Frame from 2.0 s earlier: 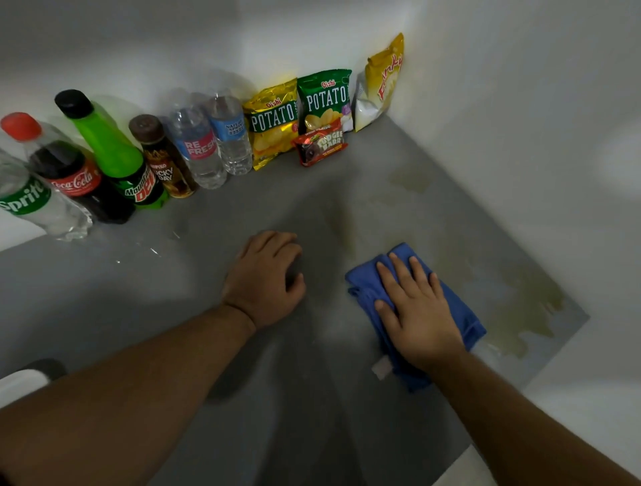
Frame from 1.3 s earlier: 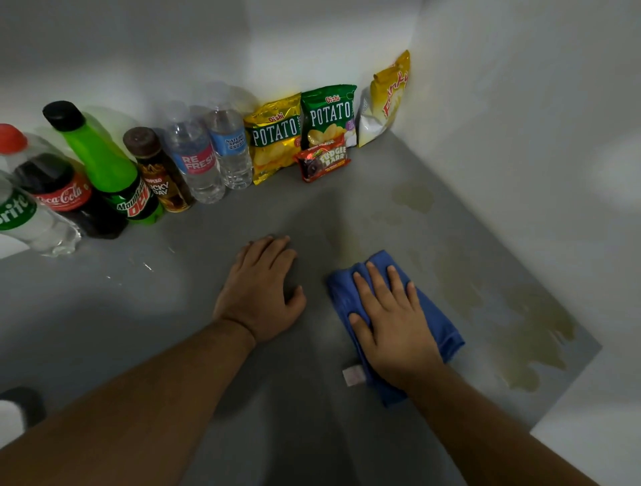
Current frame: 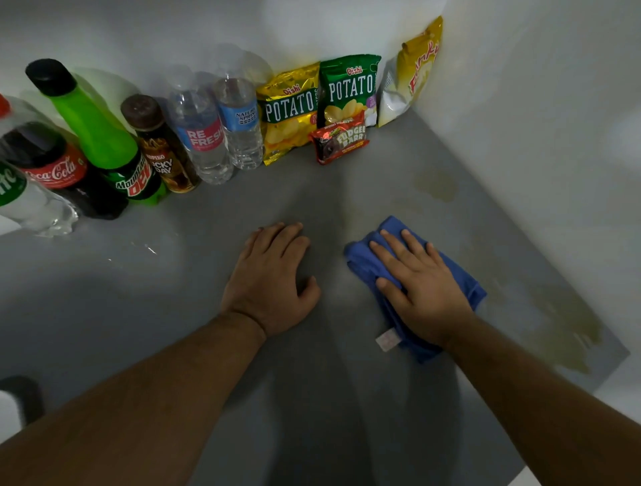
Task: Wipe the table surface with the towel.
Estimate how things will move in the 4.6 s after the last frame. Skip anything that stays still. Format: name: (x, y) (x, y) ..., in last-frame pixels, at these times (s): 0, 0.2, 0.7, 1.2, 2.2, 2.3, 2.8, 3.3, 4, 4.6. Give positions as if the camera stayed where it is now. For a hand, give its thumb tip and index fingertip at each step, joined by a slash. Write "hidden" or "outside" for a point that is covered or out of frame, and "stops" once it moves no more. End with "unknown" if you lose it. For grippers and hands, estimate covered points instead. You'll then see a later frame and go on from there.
blue towel: (414, 286) (399, 254) (402, 230) (390, 221) (382, 223) (374, 222) (401, 249) (414, 296) (429, 412) (477, 456)
left hand: (310, 281)/(302, 244) (310, 280)/(302, 244) (312, 278)/(303, 243) (311, 279)/(302, 243) (310, 279)/(303, 243) (312, 279)/(304, 243) (311, 281)/(303, 244) (312, 280)/(301, 247) (311, 285)/(306, 255) (376, 354)/(381, 319)
right hand: (379, 279)/(373, 243) (364, 240)/(370, 208) (365, 218)/(374, 188) (357, 212)/(356, 182) (351, 219)/(342, 191) (341, 213)/(341, 184) (368, 237)/(372, 204) (380, 281)/(382, 245) (390, 393)/(392, 343) (440, 452)/(442, 397)

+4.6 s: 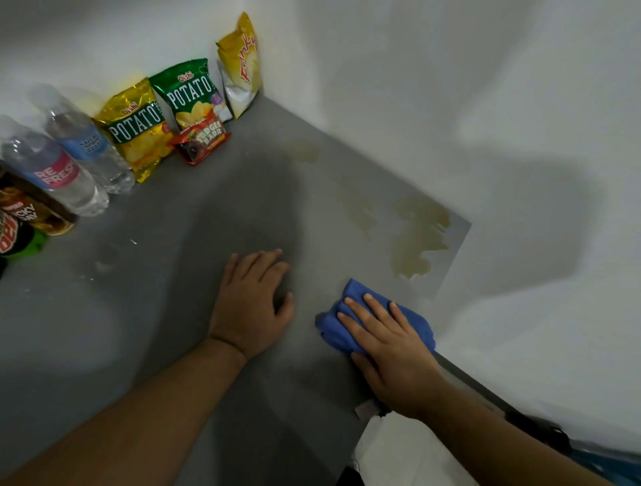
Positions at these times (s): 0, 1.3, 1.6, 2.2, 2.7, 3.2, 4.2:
blue towel: (375, 336) (416, 280) (405, 286) (418, 280) (418, 266) (413, 255) (439, 237)
left hand: (282, 298)/(279, 271) (326, 277)/(324, 251) (325, 278)/(324, 251) (329, 276)/(323, 251) (341, 255)/(326, 233) stops
right hand: (350, 346)/(341, 307) (404, 288)/(398, 256) (391, 299)/(380, 266) (410, 297)/(397, 264) (402, 276)/(391, 244) (389, 260)/(379, 230) (432, 247)/(420, 223)

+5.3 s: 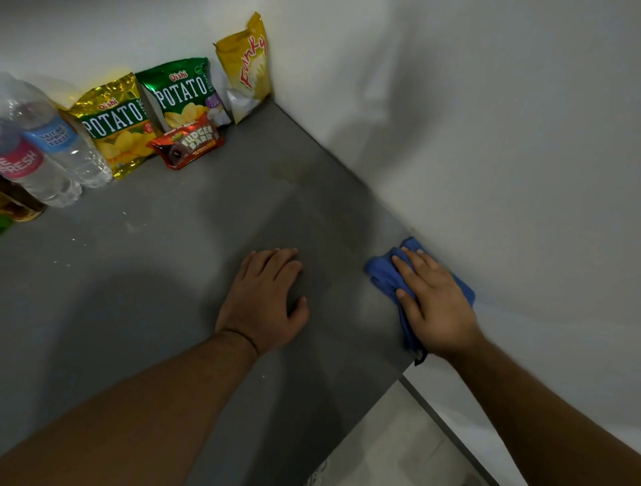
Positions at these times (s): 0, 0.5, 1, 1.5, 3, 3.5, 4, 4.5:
blue towel: (419, 291) (410, 293) (391, 302) (366, 295) (335, 253) (331, 226) (320, 205) (314, 189)
left hand: (303, 302)/(297, 271) (300, 302)/(295, 270) (300, 303)/(296, 268) (291, 297)/(290, 261) (269, 235)/(264, 210) (248, 215)/(237, 190) stops
right hand: (399, 288)/(396, 259) (382, 288)/(377, 256) (357, 290)/(357, 256) (331, 289)/(330, 254) (300, 254)/(293, 222) (299, 226)/(294, 200) (285, 200)/(285, 175) (278, 180)/(282, 156)

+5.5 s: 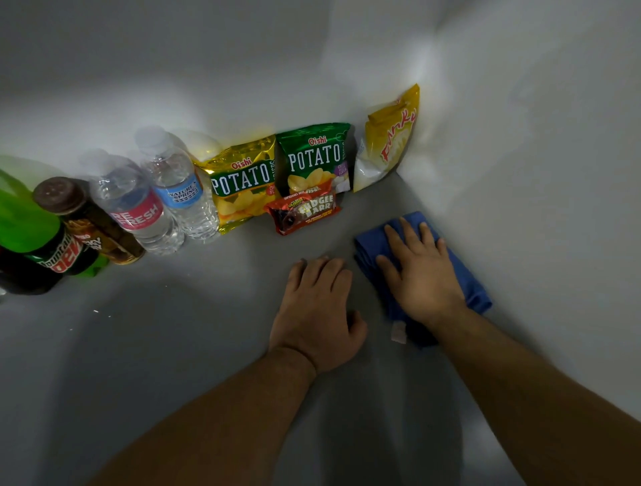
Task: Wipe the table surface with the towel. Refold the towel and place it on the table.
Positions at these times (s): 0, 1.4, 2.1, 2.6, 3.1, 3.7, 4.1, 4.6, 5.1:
blue towel: (422, 276) (504, 354) outside outside outside outside outside outside outside
left hand: (356, 313)/(344, 275) (361, 317)/(345, 280) (363, 447)/(351, 398) outside/(331, 454) outside outside outside outside unknown
right hand: (384, 256)/(390, 225) (467, 336)/(462, 298) (552, 470)/(546, 412) outside outside outside outside outside outside

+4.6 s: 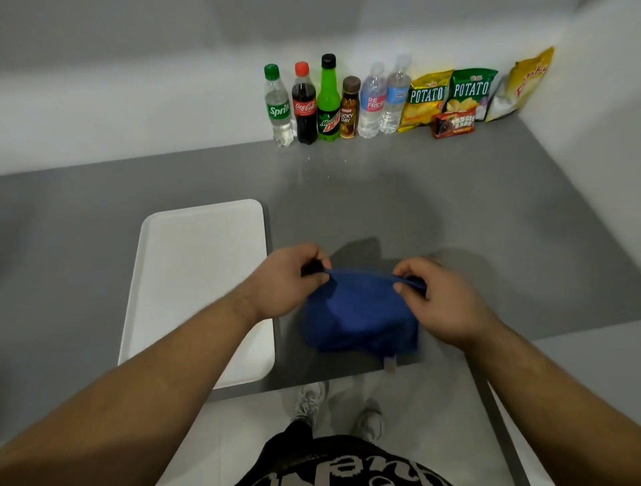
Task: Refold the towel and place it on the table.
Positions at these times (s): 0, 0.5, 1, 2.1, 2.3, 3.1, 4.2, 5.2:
blue towel: (362, 313) (347, 339) (340, 336) (317, 188) (316, 183) (435, 165) (510, 196) (556, 286)
left hand: (322, 276)/(328, 273) (310, 384)/(316, 381) (301, 322)/(308, 312) (261, 201)/(270, 185) (265, 199)/(271, 185) (307, 188)/(305, 185) (397, 208)/(401, 201) (377, 282)/(380, 270)
right hand: (397, 287)/(394, 282) (389, 370)/(373, 366) (374, 321)/(357, 307) (291, 191)/(298, 169) (299, 192)/(297, 167) (419, 162)/(421, 144) (494, 195)/(496, 177) (540, 286)/(539, 266)

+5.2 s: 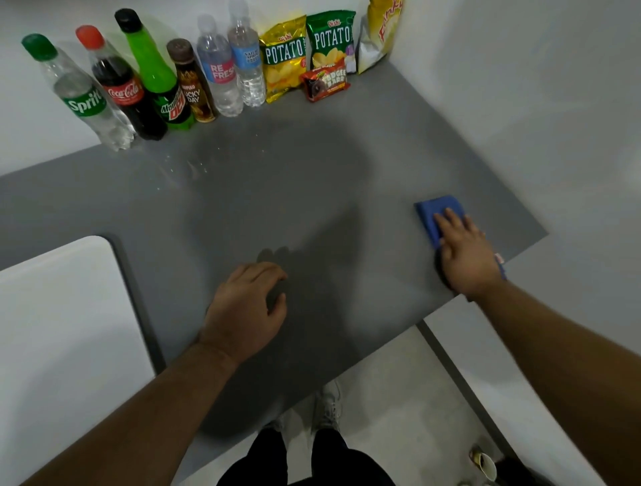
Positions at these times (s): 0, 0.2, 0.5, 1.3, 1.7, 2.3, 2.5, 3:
blue towel: (457, 238) (485, 233) (475, 242) (275, 337) (230, 377) (231, 393) (222, 390) (100, 462)
left hand: (278, 298)/(280, 280) (279, 309)/(280, 288) (280, 315)/(282, 291) (188, 396)/(196, 378) (155, 399)/(166, 378) (200, 356)/(195, 358) (183, 371)/(184, 362) outside/(24, 481)
right hand: (444, 244)/(439, 221) (473, 229)/(474, 207) (458, 238)/(460, 215) (248, 343)/(244, 308) (203, 387)/(196, 344) (256, 407)/(266, 388) (257, 388)/(260, 381) (161, 416)/(150, 378)

